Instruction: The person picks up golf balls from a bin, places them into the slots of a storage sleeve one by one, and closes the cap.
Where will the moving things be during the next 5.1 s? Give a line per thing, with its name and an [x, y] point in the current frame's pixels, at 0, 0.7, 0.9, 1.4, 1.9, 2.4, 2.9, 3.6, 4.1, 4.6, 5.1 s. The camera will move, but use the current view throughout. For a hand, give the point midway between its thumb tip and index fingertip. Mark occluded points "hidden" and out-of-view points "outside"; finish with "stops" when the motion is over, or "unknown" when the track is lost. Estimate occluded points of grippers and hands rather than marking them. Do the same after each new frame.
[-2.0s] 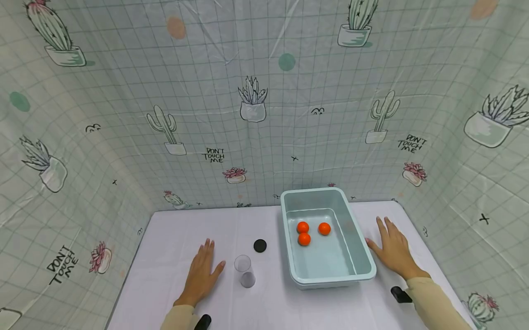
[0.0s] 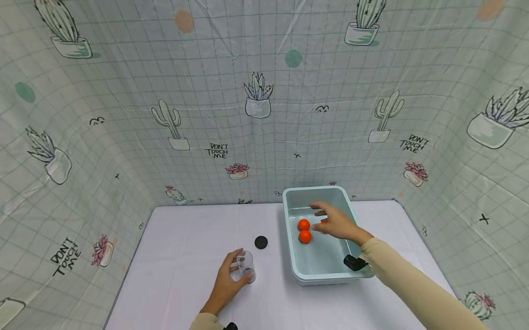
orange golf ball: [305, 237] [305, 237] [305, 237] [305, 237] [305, 238] [305, 244] [306, 249] [308, 232] [304, 226] [288, 232] [272, 241]
right hand: [311, 215] [306, 228] [306, 229] [307, 233] [306, 236] [306, 241] [306, 247] [307, 232] [303, 227] [288, 232] [272, 241]

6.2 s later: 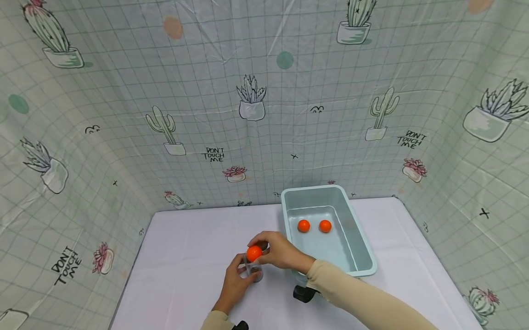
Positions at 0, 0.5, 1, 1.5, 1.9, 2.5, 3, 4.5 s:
orange golf ball: [255, 253] [254, 253] [255, 269] stops
right hand: [255, 253] [254, 253] [258, 245] [276, 229] [293, 219] [307, 213] [302, 215] [302, 229]

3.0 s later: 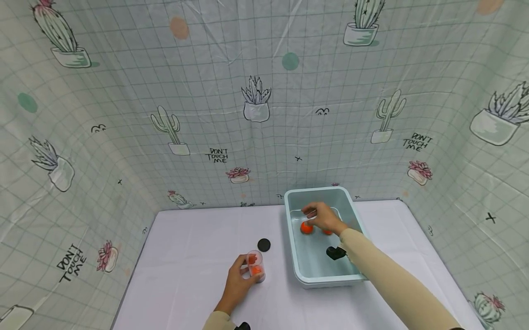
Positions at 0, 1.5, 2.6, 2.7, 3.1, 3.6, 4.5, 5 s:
orange golf ball: [307, 227] [305, 232] [301, 216] [299, 219] [285, 229] [265, 246] [254, 256] [254, 257]
right hand: [305, 216] [305, 230] [301, 216] [299, 218] [287, 228] [266, 245] [256, 254] [256, 255]

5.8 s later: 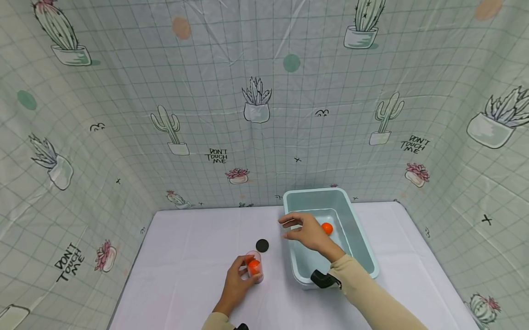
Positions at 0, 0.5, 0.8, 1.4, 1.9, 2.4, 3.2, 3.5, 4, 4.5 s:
orange golf ball: [326, 228] [326, 228] [326, 228] [326, 228] [325, 229] [318, 235] [308, 223] [304, 218] [292, 225] [271, 239]
right hand: [283, 227] [307, 216] [314, 216] [321, 219] [323, 225] [318, 233] [308, 222] [304, 217] [291, 225] [271, 239]

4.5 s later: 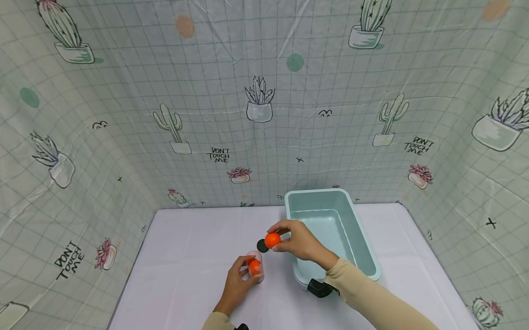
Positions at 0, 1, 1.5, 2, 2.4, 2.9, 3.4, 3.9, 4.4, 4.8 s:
orange golf ball: [273, 240] [256, 257] [255, 258] [254, 263] [254, 262] [254, 262] [255, 262] [255, 262] [254, 262] [250, 262]
right hand: [272, 240] [255, 256] [255, 257] [256, 255] [264, 250] [286, 242] [326, 239] [337, 244] [320, 248] [305, 248]

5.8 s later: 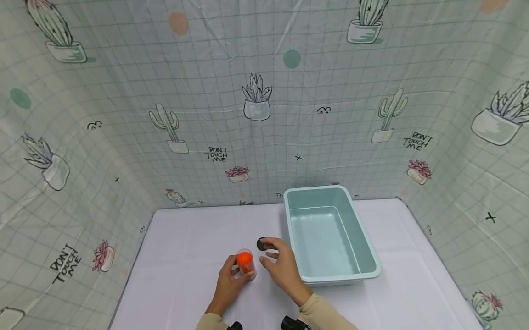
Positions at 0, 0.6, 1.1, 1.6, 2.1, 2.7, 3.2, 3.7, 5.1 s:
round black cap: [262, 244] [262, 244] [263, 243] [263, 244] [263, 242] [254, 241] [251, 251] stops
right hand: [262, 247] [263, 244] [265, 242] [264, 240] [264, 239] [256, 238] [252, 248] stops

